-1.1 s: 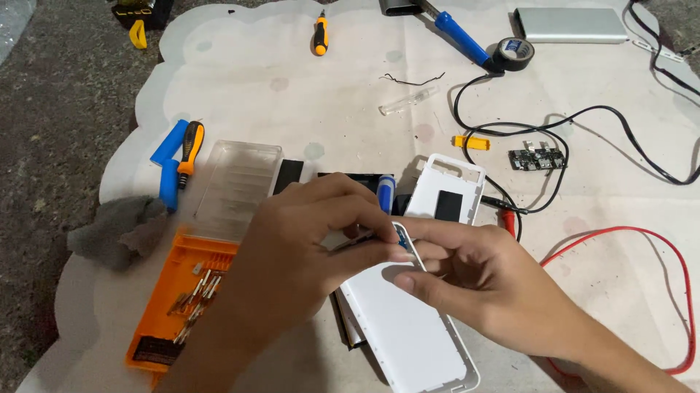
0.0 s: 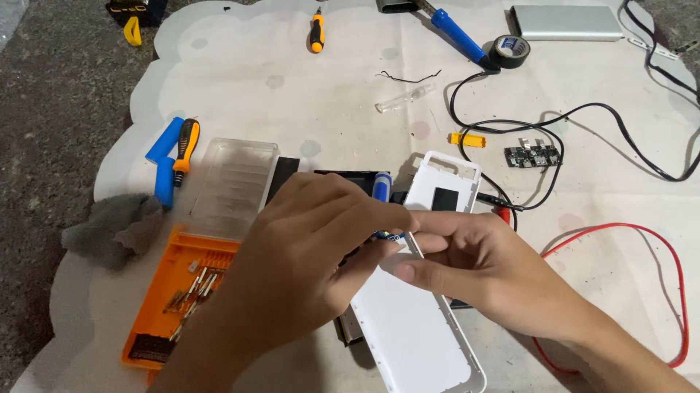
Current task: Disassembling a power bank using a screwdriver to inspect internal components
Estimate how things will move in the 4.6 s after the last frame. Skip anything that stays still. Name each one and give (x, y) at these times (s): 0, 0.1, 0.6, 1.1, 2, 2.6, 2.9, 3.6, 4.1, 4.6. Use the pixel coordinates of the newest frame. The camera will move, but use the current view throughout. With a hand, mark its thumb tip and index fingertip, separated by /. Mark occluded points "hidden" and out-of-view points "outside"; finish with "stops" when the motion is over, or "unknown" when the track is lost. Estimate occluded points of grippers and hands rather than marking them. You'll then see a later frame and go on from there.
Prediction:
white power bank casing with blue circuit board: (409, 314) (409, 315) (407, 312) (409, 306) (420, 315) (420, 315) (423, 310) (424, 311) (426, 308) (460, 225)
left hand: (384, 235)/(406, 223) (387, 237)/(406, 222) (391, 228)/(397, 226) (399, 220)/(404, 206) (398, 221)/(404, 204) (396, 222)/(406, 214) (390, 219)/(406, 205) (389, 219)/(410, 200) (390, 216)/(409, 195) (368, 216)/(363, 213)
right hand: (389, 266)/(372, 271) (390, 268)/(363, 261) (392, 268)/(364, 250) (391, 262)/(358, 239) (398, 263)/(361, 234) (402, 264)/(367, 236) (403, 256)/(370, 230) (403, 257)/(377, 232) (403, 253)/(365, 229) (452, 179)/(446, 180)

